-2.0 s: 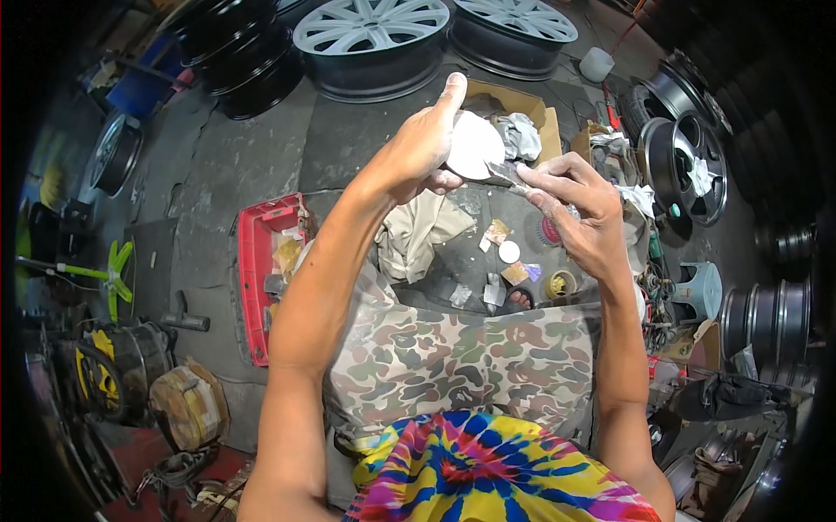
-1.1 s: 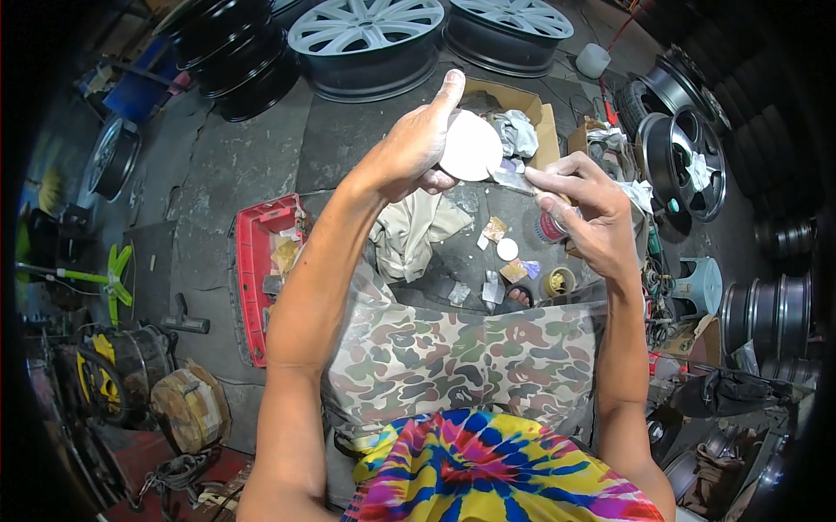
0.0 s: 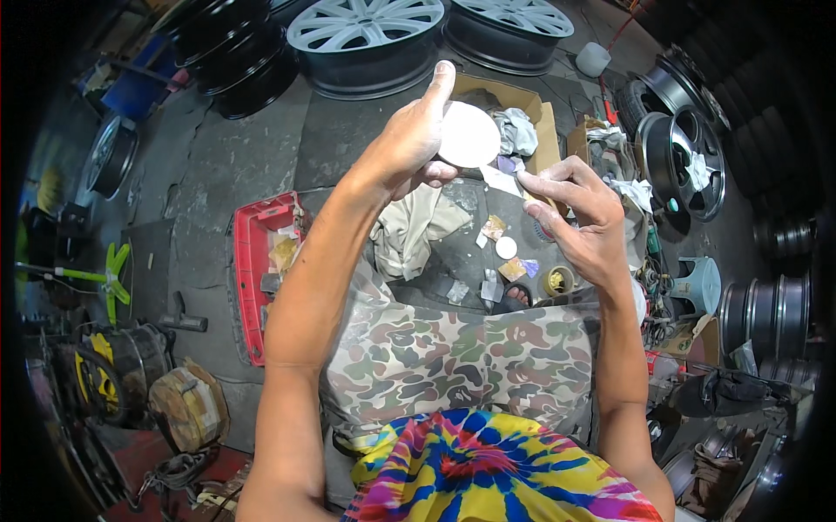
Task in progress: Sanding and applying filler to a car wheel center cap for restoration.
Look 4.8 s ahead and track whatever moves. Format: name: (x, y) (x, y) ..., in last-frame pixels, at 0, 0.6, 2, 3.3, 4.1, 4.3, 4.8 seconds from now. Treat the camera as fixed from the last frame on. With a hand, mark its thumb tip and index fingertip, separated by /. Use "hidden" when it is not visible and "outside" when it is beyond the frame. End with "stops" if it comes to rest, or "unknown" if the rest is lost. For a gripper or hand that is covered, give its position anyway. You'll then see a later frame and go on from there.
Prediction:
white round wheel center cap: (468, 136) (474, 152) (471, 142) (479, 163) (476, 156) (472, 149) (479, 154)
small metal putty knife: (517, 191) (526, 167) (523, 189) (533, 173) (522, 183) (515, 198) (533, 164)
left hand: (444, 59)/(475, 125) (464, 69)/(478, 153) (452, 63)/(484, 134) (476, 75)/(486, 158) (471, 72)/(484, 155) (462, 68)/(480, 147) (469, 66)/(505, 147)
right hand: (531, 203)/(525, 170) (542, 185)/(536, 152) (538, 204)/(531, 173) (544, 188)/(539, 156) (536, 199)/(529, 169) (529, 209)/(520, 182) (544, 190)/(542, 154)

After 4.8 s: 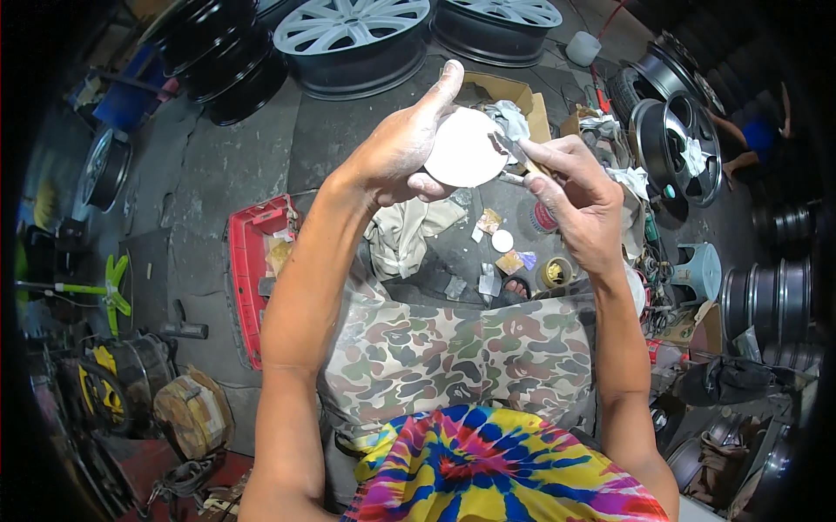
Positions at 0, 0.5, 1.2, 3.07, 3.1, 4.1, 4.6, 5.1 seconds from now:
white round wheel center cap: (465, 149) (458, 124) (458, 169) (452, 234) (485, 236) (459, 246) stops
small metal putty knife: (521, 157) (509, 175) (528, 178) (530, 260) (560, 269) (533, 272) (522, 285) (523, 282)
left hand: (451, 60)/(492, 140) (426, 55)/(482, 120) (459, 75)/(481, 147) (435, 227)/(435, 230) (436, 233)/(435, 236) (486, 266)/(477, 267) (489, 266)/(483, 270) (505, 262)/(501, 263)
right hand: (533, 182)/(529, 145) (511, 198)/(514, 160) (533, 196)/(535, 154) (538, 265)/(536, 268) (533, 267)/(533, 270) (532, 268)/(531, 271) (519, 288)/(521, 283) (524, 287)/(526, 280)

